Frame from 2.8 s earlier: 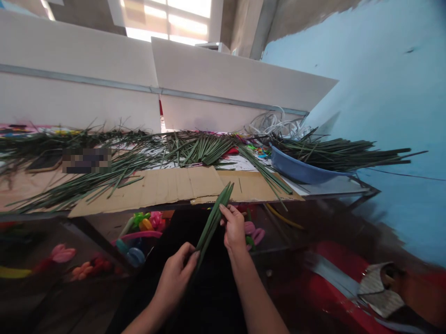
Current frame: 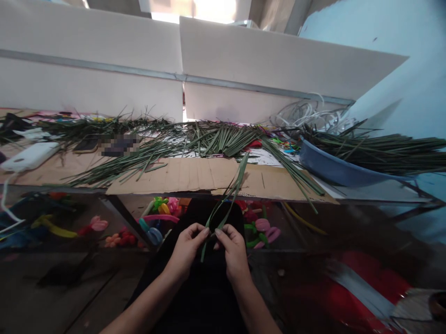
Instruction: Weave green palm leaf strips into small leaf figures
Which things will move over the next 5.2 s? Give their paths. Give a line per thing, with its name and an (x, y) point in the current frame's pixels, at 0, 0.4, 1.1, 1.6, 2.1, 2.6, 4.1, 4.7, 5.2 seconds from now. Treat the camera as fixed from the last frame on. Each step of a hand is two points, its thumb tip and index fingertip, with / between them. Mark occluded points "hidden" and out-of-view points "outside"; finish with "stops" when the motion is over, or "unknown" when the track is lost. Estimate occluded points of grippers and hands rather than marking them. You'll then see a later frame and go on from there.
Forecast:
split green palm leaf: (215, 225) (212, 221) (213, 219) (213, 218) (215, 216) (214, 217) (221, 218) (231, 236) (223, 211)
left hand: (212, 229)/(206, 237) (212, 227)/(207, 234) (211, 225)/(207, 232) (210, 222)/(207, 229) (213, 227)/(210, 234) (208, 222)/(204, 229) (213, 239)/(204, 243) (195, 274)/(196, 270) (209, 203)/(221, 191)
right hand: (215, 229)/(218, 237) (208, 238)/(211, 242) (206, 242)/(209, 247) (214, 239)/(215, 243) (210, 224)/(214, 229) (214, 222)/(214, 226) (219, 218)/(220, 220) (245, 203)/(235, 206) (227, 222)/(223, 234)

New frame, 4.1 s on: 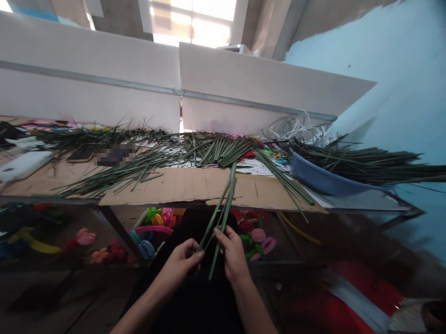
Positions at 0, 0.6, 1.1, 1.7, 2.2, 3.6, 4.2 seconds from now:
split green palm leaf: (216, 229) (226, 248) (217, 222) (183, 204) (202, 225) (205, 226) (208, 228)
left hand: (208, 252)/(199, 256) (189, 289)/(190, 285) (205, 214)/(216, 202) (191, 207)/(186, 207) (205, 232)/(200, 231) (200, 241)/(199, 247) (202, 245)/(201, 252)
right hand: (214, 229)/(215, 231) (239, 214)/(230, 217) (221, 233)/(217, 246) (279, 211)/(278, 200) (205, 228)/(210, 209) (201, 237)/(202, 238) (204, 237)/(207, 235)

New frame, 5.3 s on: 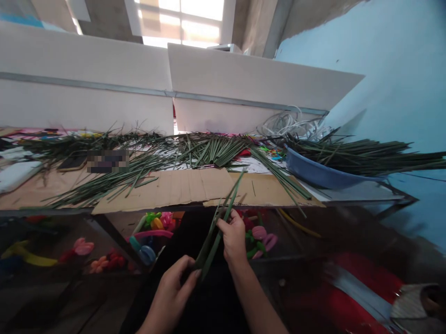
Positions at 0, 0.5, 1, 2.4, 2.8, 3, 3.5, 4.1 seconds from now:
split green palm leaf: (210, 245) (214, 255) hidden (203, 231) (205, 237) (204, 235) (204, 235) (205, 239)
left hand: (199, 268)/(195, 279) (196, 292)/(193, 302) unknown
right hand: (215, 219)/(218, 212) (235, 201)/(241, 197) (264, 190)/(267, 189) (199, 242)/(201, 244) stops

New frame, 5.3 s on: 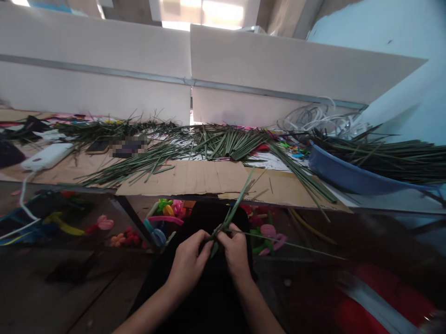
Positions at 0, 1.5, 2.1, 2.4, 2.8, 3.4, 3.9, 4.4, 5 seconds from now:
split green palm leaf: (222, 228) (220, 246) (210, 248) (204, 234) (207, 228) (208, 235) (210, 227) (212, 215) (201, 181)
left hand: (211, 241)/(211, 250) (210, 261)/(200, 271) (191, 264)/(183, 275) (195, 251)/(189, 259) (205, 245)/(203, 247) (206, 241)/(203, 245) (207, 242)/(203, 246) (208, 227)/(206, 234) (200, 186)/(198, 195)
right hand: (217, 232)/(218, 232) (248, 202)/(250, 203) (267, 194)/(269, 196) (258, 196)/(260, 195) (214, 234)/(215, 236) (208, 239)/(211, 241) (210, 234)/(210, 233) (210, 221)/(214, 227) (223, 176)/(220, 182)

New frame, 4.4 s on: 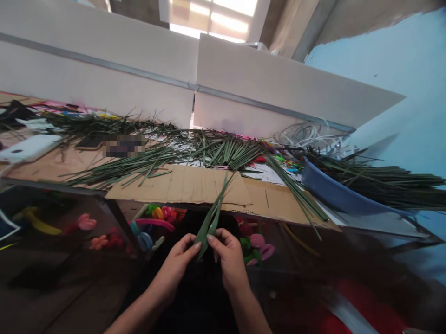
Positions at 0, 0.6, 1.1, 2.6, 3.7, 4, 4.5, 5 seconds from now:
split green palm leaf: (208, 226) (200, 191) (182, 129) (191, 147) (192, 146) (193, 148) (191, 150) (189, 149)
small metal thread snips: hidden hidden (218, 164) (201, 144) (203, 145) (203, 145) (202, 151) (200, 152)
left hand: (203, 240)/(200, 246) (199, 196)/(196, 204) (185, 138)/(180, 143) (193, 149)/(190, 157) stops
right hand: (207, 234)/(209, 240) (223, 187)/(219, 192) (223, 165)/(217, 165) (192, 148)/(193, 149) (194, 148)/(195, 149) (193, 147)/(194, 149) (193, 152)/(194, 155) (194, 154)/(194, 155)

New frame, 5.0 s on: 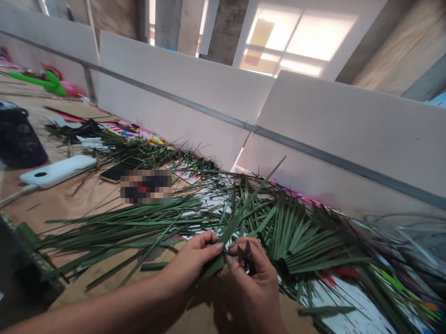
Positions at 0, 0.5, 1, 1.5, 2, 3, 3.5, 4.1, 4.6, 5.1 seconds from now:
split green palm leaf: (224, 239) (223, 233) (220, 231) (219, 230) (219, 230) (219, 230) (220, 234) (222, 232) (232, 244) (233, 243)
small metal thread snips: (245, 256) (243, 237) (238, 239) (239, 243) (238, 244) (236, 245) (233, 247) (236, 247) (264, 231) (262, 232)
left hand: (228, 246)/(219, 250) (228, 245)/(220, 246) (226, 242)/(218, 241) (225, 242)/(219, 240) (225, 241)/(219, 240) (223, 238)/(216, 239) (223, 250)/(222, 240) (226, 249)/(222, 240) (233, 257)/(224, 256) (230, 253)/(224, 256)
right hand: (230, 256)/(230, 258) (243, 243)/(234, 235) (243, 244)/(231, 235) (240, 246)/(236, 242) (240, 248)/(237, 246) (239, 250)/(235, 244) (236, 252)/(233, 244) (240, 249)/(236, 249) (251, 235)/(249, 231) (249, 235)/(249, 238)

